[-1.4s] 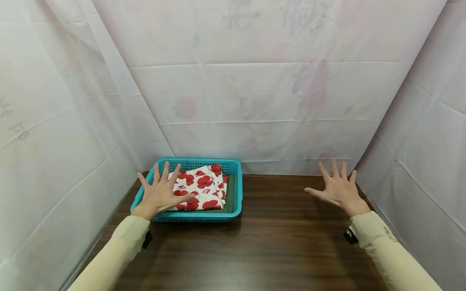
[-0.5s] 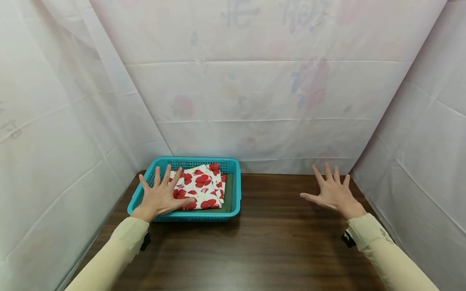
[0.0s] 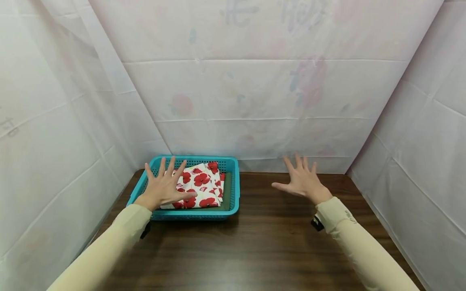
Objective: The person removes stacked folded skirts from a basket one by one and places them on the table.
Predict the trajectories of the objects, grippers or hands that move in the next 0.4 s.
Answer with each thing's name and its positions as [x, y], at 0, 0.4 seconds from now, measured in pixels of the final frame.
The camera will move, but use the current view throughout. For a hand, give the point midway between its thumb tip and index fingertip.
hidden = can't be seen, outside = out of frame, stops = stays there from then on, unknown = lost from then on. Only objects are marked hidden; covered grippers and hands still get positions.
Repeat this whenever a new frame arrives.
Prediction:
right hand: [273, 169] [241, 165]

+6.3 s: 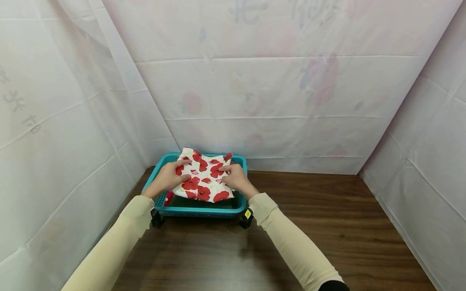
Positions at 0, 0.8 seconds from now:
white skirt with red flowers: [204, 176] [219, 175]
left hand: [183, 169] [197, 169]
right hand: [213, 175] [230, 171]

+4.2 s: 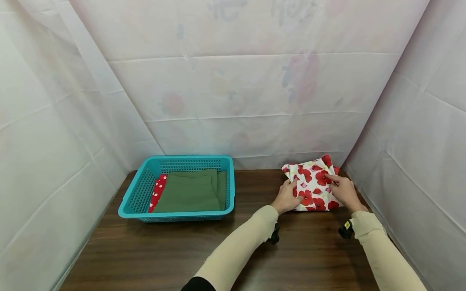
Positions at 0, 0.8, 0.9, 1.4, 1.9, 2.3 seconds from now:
left hand: [294, 188] [303, 206] [302, 206] [298, 194] [277, 172] [263, 168]
right hand: [324, 180] [328, 180] [330, 182] [336, 187] [325, 177] [316, 172]

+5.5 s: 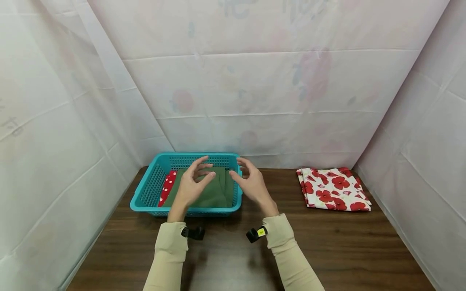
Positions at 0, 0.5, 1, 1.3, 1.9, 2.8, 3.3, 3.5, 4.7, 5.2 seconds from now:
olive green folded skirt: [200, 188] [200, 188] [200, 188] [200, 188] [200, 188] [200, 187] [199, 187] [198, 187] [189, 187] [189, 188]
left hand: [204, 166] [198, 164] [180, 168] [174, 171] [174, 182] [173, 178] [175, 181] [175, 181] [164, 188] [165, 188]
right hand: [227, 165] [218, 166] [218, 168] [217, 170] [214, 174] [216, 175] [215, 175] [213, 176] [205, 182] [200, 189]

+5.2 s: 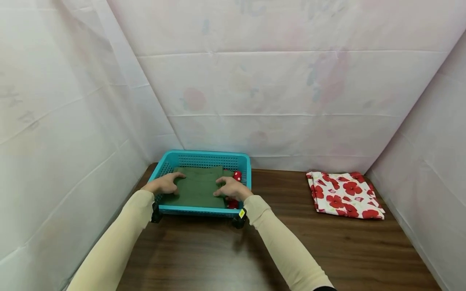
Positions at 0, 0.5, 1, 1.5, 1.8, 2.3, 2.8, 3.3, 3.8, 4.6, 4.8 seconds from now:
olive green folded skirt: [197, 188] [199, 188] [200, 189] [200, 189] [200, 189] [202, 187] [208, 175] [220, 175] [232, 178] [260, 184] [265, 186]
left hand: [173, 186] [181, 187] [181, 186] [181, 191] [181, 192] [185, 181] [190, 167] [199, 169] [210, 170] [239, 176] [245, 178]
right hand: [208, 189] [206, 189] [207, 189] [203, 192] [205, 194] [204, 187] [214, 171] [226, 169] [240, 174] [267, 179] [271, 182]

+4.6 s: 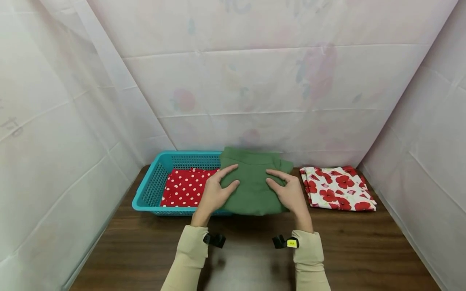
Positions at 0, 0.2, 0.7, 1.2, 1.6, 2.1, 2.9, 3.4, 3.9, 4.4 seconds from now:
olive green folded skirt: [253, 181] [258, 184] [273, 187] [283, 193] [278, 195] [274, 192] [272, 192] [272, 190] stops
left hand: [232, 174] [238, 176] [255, 179] [267, 187] [260, 191] [258, 192] [257, 202] [257, 198] [259, 196] [265, 196]
right hand: [260, 176] [264, 179] [279, 183] [289, 189] [283, 191] [279, 189] [284, 202] [284, 198] [284, 194] [286, 190]

